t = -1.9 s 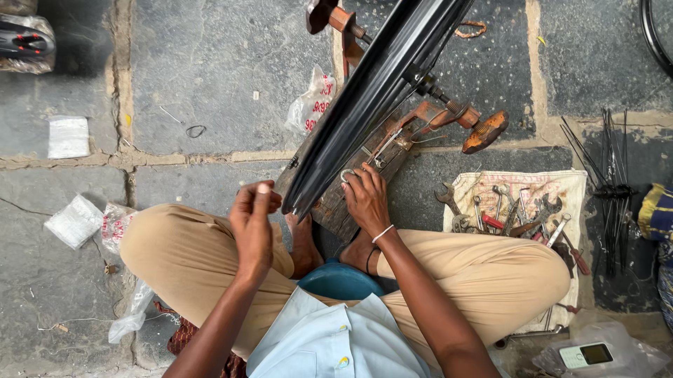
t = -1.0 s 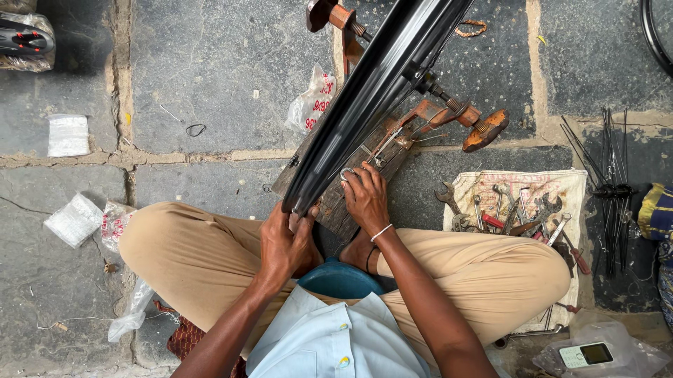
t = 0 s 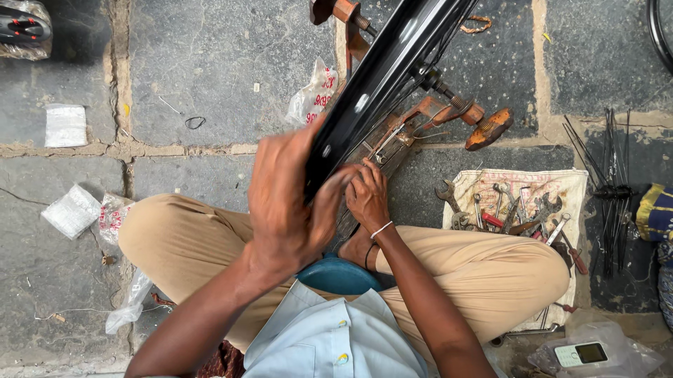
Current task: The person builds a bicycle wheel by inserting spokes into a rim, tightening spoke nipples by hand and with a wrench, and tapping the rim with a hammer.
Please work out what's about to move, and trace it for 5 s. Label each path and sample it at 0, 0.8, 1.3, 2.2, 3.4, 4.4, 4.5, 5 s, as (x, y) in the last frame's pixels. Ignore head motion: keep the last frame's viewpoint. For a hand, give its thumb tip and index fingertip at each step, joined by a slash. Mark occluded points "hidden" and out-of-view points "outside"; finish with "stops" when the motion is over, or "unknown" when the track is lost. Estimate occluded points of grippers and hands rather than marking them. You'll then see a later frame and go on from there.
black spoked bicycle wheel: (381, 88) (383, 77) (401, 51) (433, 35) (418, 33) (384, 93) stops
small round metal spoke wrench: (343, 175) (340, 180) hidden hidden hidden (350, 217) (338, 216) (308, 213)
left hand: (346, 176)/(315, 133) (290, 220)/(272, 190) (329, 194)/(299, 151) (346, 190)/(312, 117) (354, 172)/(326, 85) (312, 149)/(314, 149) stops
right hand: (351, 183)/(353, 176) (339, 193)/(343, 180) (342, 180)/(307, 160) (334, 149)/(353, 117) (352, 154)/(361, 120) (354, 222)/(345, 221) (342, 222)/(333, 221) (291, 211)/(307, 209)

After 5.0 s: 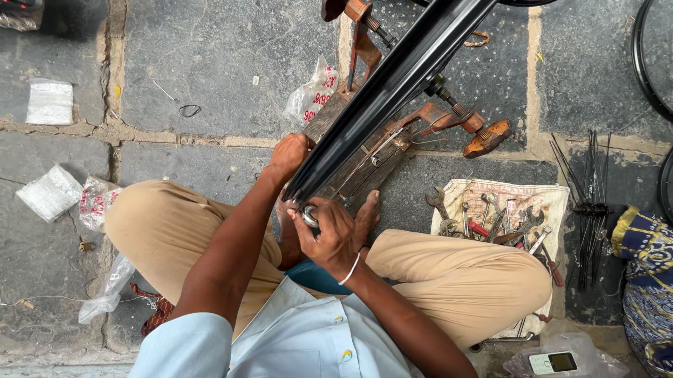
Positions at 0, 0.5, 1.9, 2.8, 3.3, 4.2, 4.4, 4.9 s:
black spoked bicycle wheel: (389, 94) (387, 93) (381, 89) (437, 31) (443, 34) (441, 35) (428, 47) (406, 58)
left hand: (313, 149)/(313, 147) (320, 151)/(314, 150) (309, 141)/(305, 144) (344, 154)/(334, 141) (296, 138)/(337, 122) (360, 151)/(348, 136) (353, 159)/(352, 138) (349, 158)/(347, 147)
right hand: (293, 213)/(309, 211) (302, 205)/(315, 208) (305, 217)/(315, 212) (341, 145)/(346, 129) (381, 141)/(384, 100) (390, 137)/(401, 106) (383, 180)/(364, 117) (367, 186)/(356, 136)

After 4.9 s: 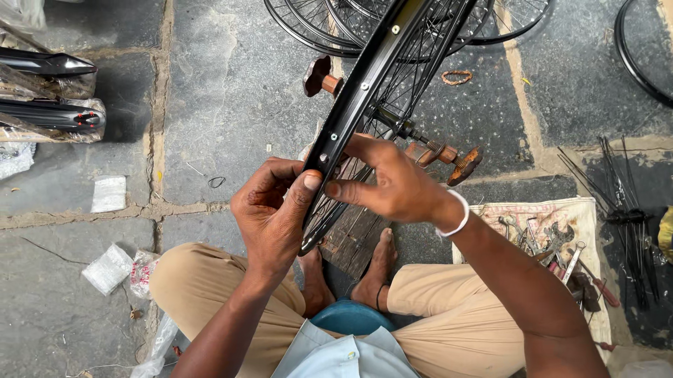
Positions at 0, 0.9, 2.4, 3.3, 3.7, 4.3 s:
black spoked bicycle wheel: (379, 105) (378, 117) (365, 138) (362, 133) (368, 138) (363, 134)
left hand: (311, 178)/(312, 172) (291, 190)/(310, 181) (317, 242)/(311, 232) (319, 224)/(301, 204) (318, 241)/(310, 234) (302, 247)/(293, 212)
right hand: (327, 198)/(315, 162) (410, 167)/(403, 170) (347, 209)/(368, 229) (349, 207)/(370, 228) (349, 208)/(371, 228) (321, 230)/(309, 218)

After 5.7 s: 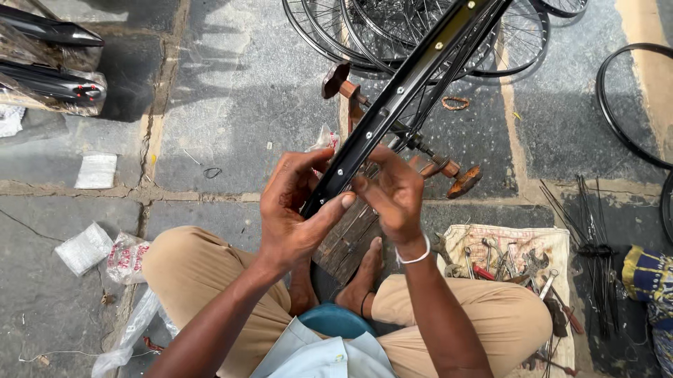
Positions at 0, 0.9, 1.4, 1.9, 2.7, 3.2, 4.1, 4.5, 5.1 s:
black spoked bicycle wheel: (400, 109) (392, 109) (400, 109) (391, 133) (373, 143) (373, 144) (380, 137) (392, 130) (371, 145)
left hand: (349, 196)/(330, 150) (349, 201)/(334, 168) (359, 200)/(348, 147) (267, 198)/(290, 204) (313, 246)/(303, 226) (318, 246)/(308, 231) (313, 230)/(294, 209) (370, 187)/(340, 134) (314, 245)/(310, 232)
right hand: (356, 177)/(354, 151) (356, 195)/(343, 161) (332, 190)/(357, 168) (389, 205)/(382, 209) (342, 213)/(361, 236) (342, 214)/(360, 237) (342, 216)/(359, 239) (344, 219)/(360, 238) (343, 213)/(360, 236)

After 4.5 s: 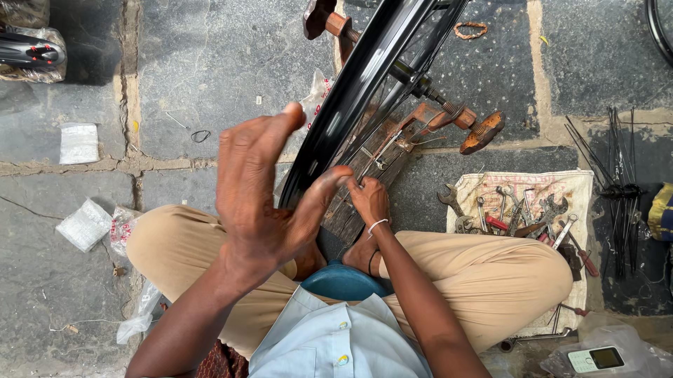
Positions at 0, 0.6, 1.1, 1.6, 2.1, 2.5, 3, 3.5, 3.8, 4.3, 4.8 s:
black spoked bicycle wheel: (372, 92) (364, 95) (363, 89) (391, 74) (414, 33) (413, 33) (417, 37) (418, 30) (411, 28) (412, 32) (414, 42)
left hand: (349, 170)/(295, 108) (308, 218)/(302, 204) (299, 219)/(287, 209) (317, 215)/(282, 163) (339, 194)/(309, 139) (338, 202)/(316, 146) (343, 205)/(309, 147) (340, 200)/(305, 135) (339, 187)/(317, 146) (334, 199)/(311, 161) (359, 182)/(317, 97)
right hand: (345, 178)/(364, 196) (343, 172)/(363, 196) (351, 175)/(364, 185) (317, 196)/(312, 173) (313, 181)/(337, 146) (334, 166)/(338, 142) (336, 180)/(355, 164) (354, 143)/(350, 125) (337, 174)/(309, 128) (325, 185)/(309, 152) (352, 144)/(348, 126)

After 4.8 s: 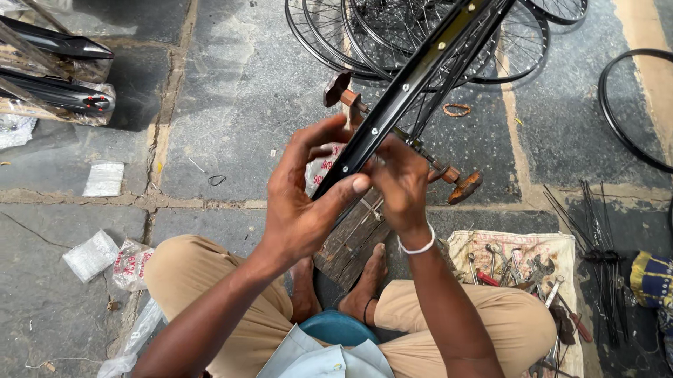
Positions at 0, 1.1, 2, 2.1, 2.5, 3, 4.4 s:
black spoked bicycle wheel: (402, 109) (381, 152) (382, 148) (382, 148) (383, 150) (377, 148) (377, 150)
small round metal spoke wrench: hidden (353, 259) (315, 246) (314, 247) (313, 252) (316, 258) (331, 250)
left hand: (365, 182)/(339, 125) (316, 200)/(319, 200) (319, 201)/(320, 201) (321, 200)/(320, 201) (321, 201)/(320, 204) (320, 205)/(320, 205) (319, 202)/(314, 203)
right hand: (358, 164)/(354, 155) (358, 261)/(348, 264) (294, 250)/(316, 247) (296, 248)/(315, 247) (301, 246)/(315, 250) (297, 249)/(317, 259) (320, 256)/(330, 246)

